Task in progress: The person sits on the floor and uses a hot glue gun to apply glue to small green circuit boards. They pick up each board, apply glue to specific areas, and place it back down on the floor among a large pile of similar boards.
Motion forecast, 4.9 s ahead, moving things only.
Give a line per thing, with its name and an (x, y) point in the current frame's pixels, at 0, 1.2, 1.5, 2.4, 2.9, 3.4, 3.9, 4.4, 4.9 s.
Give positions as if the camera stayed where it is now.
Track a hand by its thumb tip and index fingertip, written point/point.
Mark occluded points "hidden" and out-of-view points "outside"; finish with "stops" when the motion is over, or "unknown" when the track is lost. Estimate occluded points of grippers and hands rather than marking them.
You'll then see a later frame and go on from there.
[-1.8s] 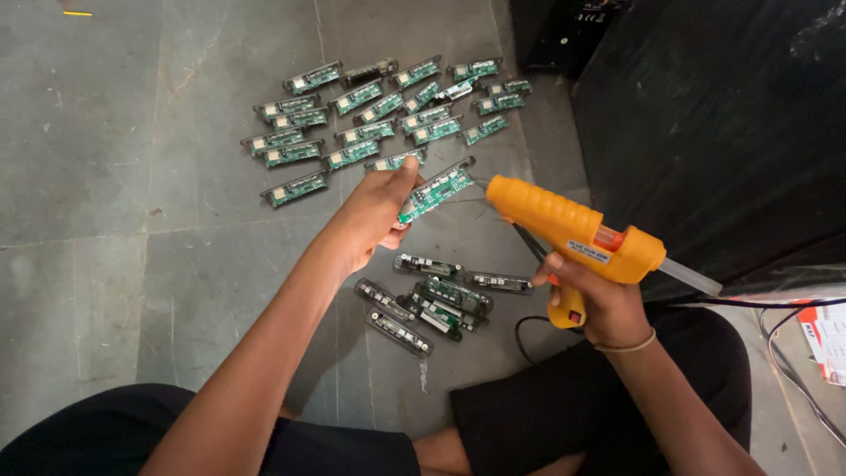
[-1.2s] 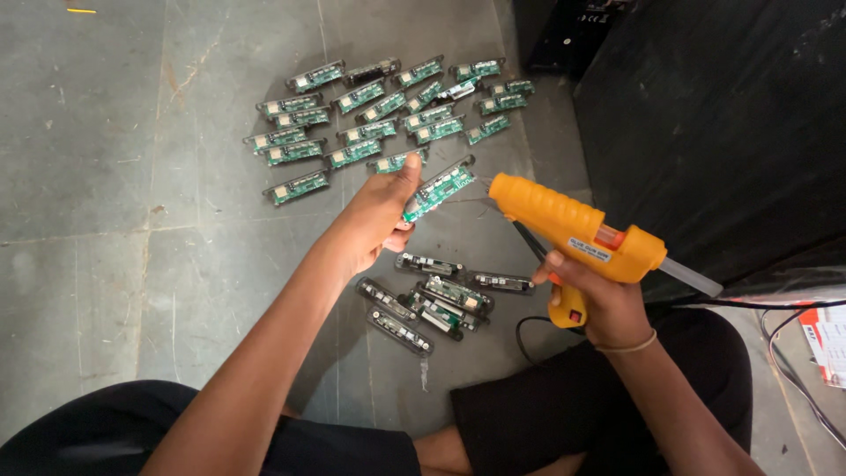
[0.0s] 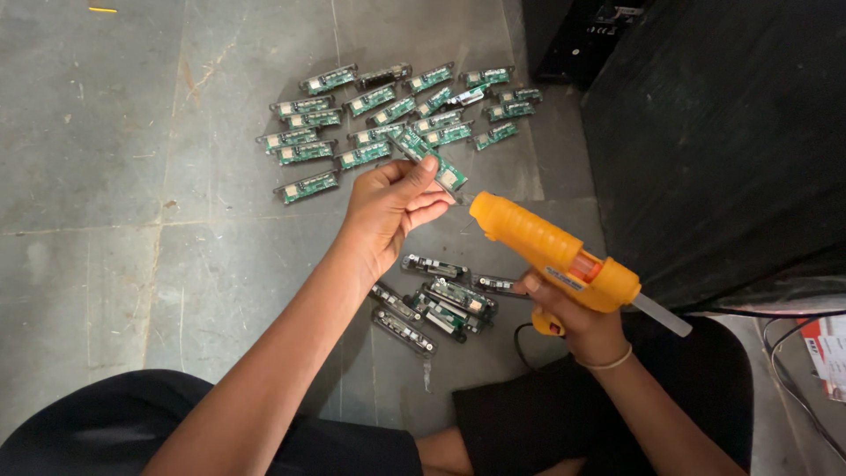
orange hot glue gun: (555, 258) (565, 255) (563, 259) (561, 256) (562, 256) (565, 257) (600, 238) (615, 219) (613, 226)
small green circuit board: (430, 160) (429, 164) (431, 162) (430, 162) (432, 165) (433, 168) (409, 160) (357, 212) (363, 210)
left hand: (428, 161)/(433, 177) (431, 163)/(432, 184) (426, 161)/(436, 174) (428, 166)/(440, 173) (427, 167)/(439, 173) (430, 170)/(440, 174) (419, 169)/(419, 170) (356, 226)/(354, 207) (353, 202)/(353, 197)
right hand: (532, 283)/(529, 277) (535, 284)/(544, 277) (534, 286)/(539, 279) (534, 284)/(539, 277) (536, 288)/(539, 275) (539, 288)/(541, 275) (596, 268)/(565, 262) (629, 224)/(586, 234) (626, 222)/(583, 239)

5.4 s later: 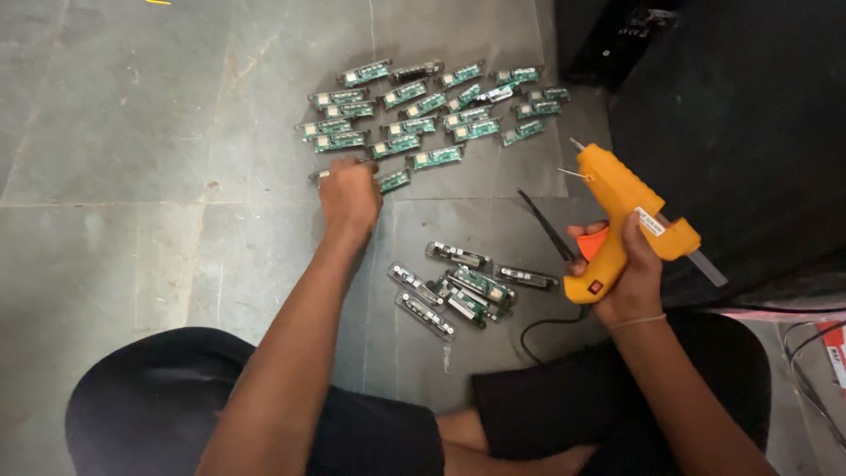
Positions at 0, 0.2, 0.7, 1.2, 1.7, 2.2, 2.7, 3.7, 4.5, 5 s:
orange hot glue gun: (628, 216) (622, 217) (627, 215) (625, 213) (612, 218) (562, 242) (561, 242) (560, 246) (566, 242) (576, 236)
small green circuit board: (459, 255) (459, 255) (471, 219) (493, 204) (482, 190) (483, 188) (486, 191) (486, 193) (485, 197) (484, 200)
left hand: (373, 182)/(376, 169) (438, 232)/(446, 215) (454, 223)/(458, 221) (481, 228)/(492, 202) (471, 186)/(474, 204) (474, 180)/(481, 192) (481, 183)/(484, 201) (482, 184)/(483, 207) (482, 191)/(485, 205) (481, 192)/(484, 207)
right hand: (642, 215)/(598, 230) (635, 217)/(593, 229) (637, 215)/(601, 222) (633, 211)/(595, 222) (609, 233)/(591, 217) (539, 270)/(546, 258) (538, 269)/(549, 254) (537, 273)/(548, 261) (544, 268)/(555, 261) (552, 259)/(564, 253)

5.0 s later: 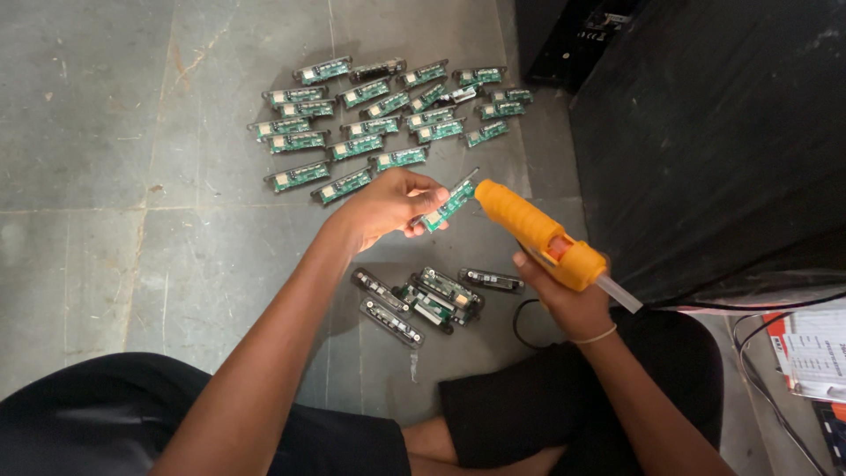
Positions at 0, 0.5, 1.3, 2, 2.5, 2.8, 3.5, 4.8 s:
orange hot glue gun: (542, 237) (534, 243) (521, 251) (556, 229) (553, 231) (550, 231) (551, 238) (551, 239)
left hand: (446, 194)/(450, 209) (447, 193)/(449, 207) (445, 192)/(448, 210) (436, 193)/(442, 208) (436, 194)/(443, 204) (441, 205)/(452, 201) (431, 199)/(446, 185) (429, 196)/(440, 187)
right hand: (519, 261)/(530, 253) (511, 270)/(521, 263) (502, 281)/(513, 266) (537, 252)/(540, 233) (533, 254)/(536, 234) (528, 257)/(533, 240) (527, 264)/(533, 250) (527, 261)/(535, 253)

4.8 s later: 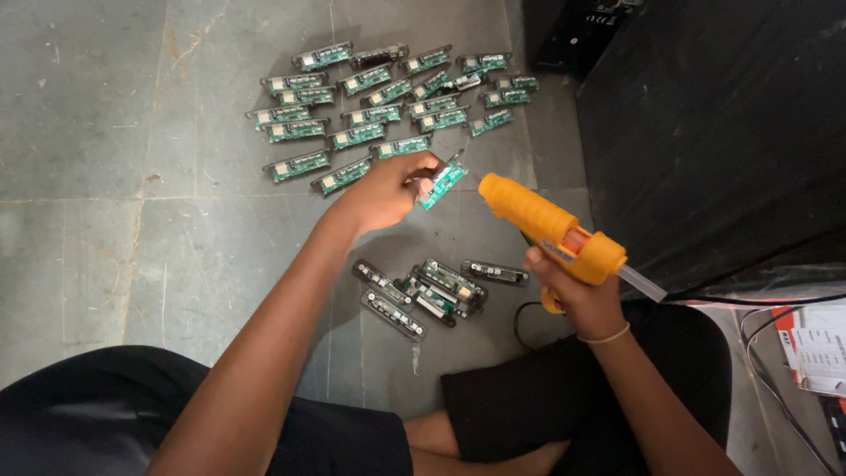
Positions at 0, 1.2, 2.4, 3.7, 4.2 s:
orange hot glue gun: (554, 231) (561, 226) (584, 215) (536, 239) (536, 240)
small green circuit board: (443, 182) (450, 191) (448, 191) (436, 146) (436, 145)
left hand: (430, 188)/(441, 178) (441, 189)/(453, 203) (438, 190)/(449, 203) (428, 144)/(438, 157) (428, 145)/(440, 154)
right hand: (529, 254)/(537, 245) (537, 252)/(542, 245) (555, 236)/(562, 228) (511, 267)/(521, 262) (511, 266)/(525, 261)

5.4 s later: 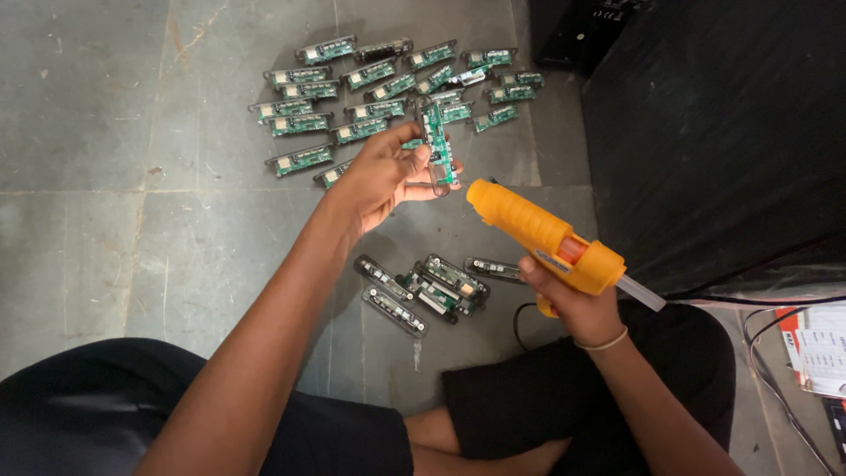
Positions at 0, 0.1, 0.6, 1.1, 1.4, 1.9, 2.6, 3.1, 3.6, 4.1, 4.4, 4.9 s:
orange hot glue gun: (546, 239) (547, 240) (545, 241) (583, 216) (660, 192) (708, 197) (692, 186) (677, 186) (609, 199) (592, 199) (573, 208) (573, 206)
small green circuit board: (438, 145) (438, 145) (437, 147) (427, 142) (392, 154) (362, 185) (272, 194) (257, 192) stops
small green circuit board: (383, 278) (383, 278) (383, 278) (383, 278) (383, 278) (383, 278) (383, 278) (383, 278) (389, 281) (427, 214) (436, 195) (448, 187)
left hand: (432, 144)/(442, 140) (431, 143)/(441, 139) (429, 143)/(439, 141) (417, 138)/(429, 130) (385, 151)/(387, 136) (349, 187)/(355, 174) (261, 191)/(260, 178) (342, 199)/(346, 194) (359, 267)/(369, 258) (396, 204)/(403, 197) (408, 209)/(425, 184) (428, 188)/(440, 198)
right hand: (525, 266)/(531, 257) (526, 267)/(532, 258) (523, 269)/(530, 262) (548, 236)/(562, 231) (629, 198)/(653, 183) (687, 197)/(705, 181) (670, 197)/(681, 180) (663, 195)/(667, 172) (593, 210)/(588, 184) (582, 212)/(580, 187) (563, 224)/(557, 196) (560, 219)/(552, 192)

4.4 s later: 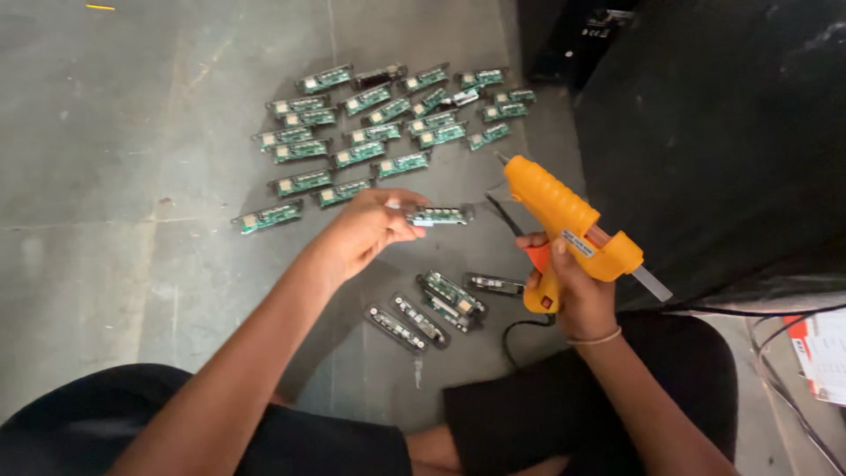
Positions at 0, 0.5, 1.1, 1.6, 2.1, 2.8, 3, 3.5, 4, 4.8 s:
orange hot glue gun: (568, 225) (568, 223) (522, 246) (520, 250) (520, 252) (529, 244) (522, 249) (528, 244) (538, 241) (538, 243)
small green circuit board: (436, 216) (448, 207) (443, 193) (444, 197) stops
left hand: (410, 229)/(426, 204) (429, 209)/(441, 217) (425, 196)/(437, 206) (428, 203)/(437, 210) (431, 204)/(438, 209) (429, 207)/(436, 211) stops
right hand: (559, 241)/(553, 213) (556, 235)/(548, 209) (501, 286)/(499, 262) (503, 287)/(502, 274) (501, 286)/(506, 276) (512, 278)/(520, 272) (506, 287)/(512, 276) (510, 282)/(519, 272) (519, 274)/(528, 268) (520, 275)/(531, 266)

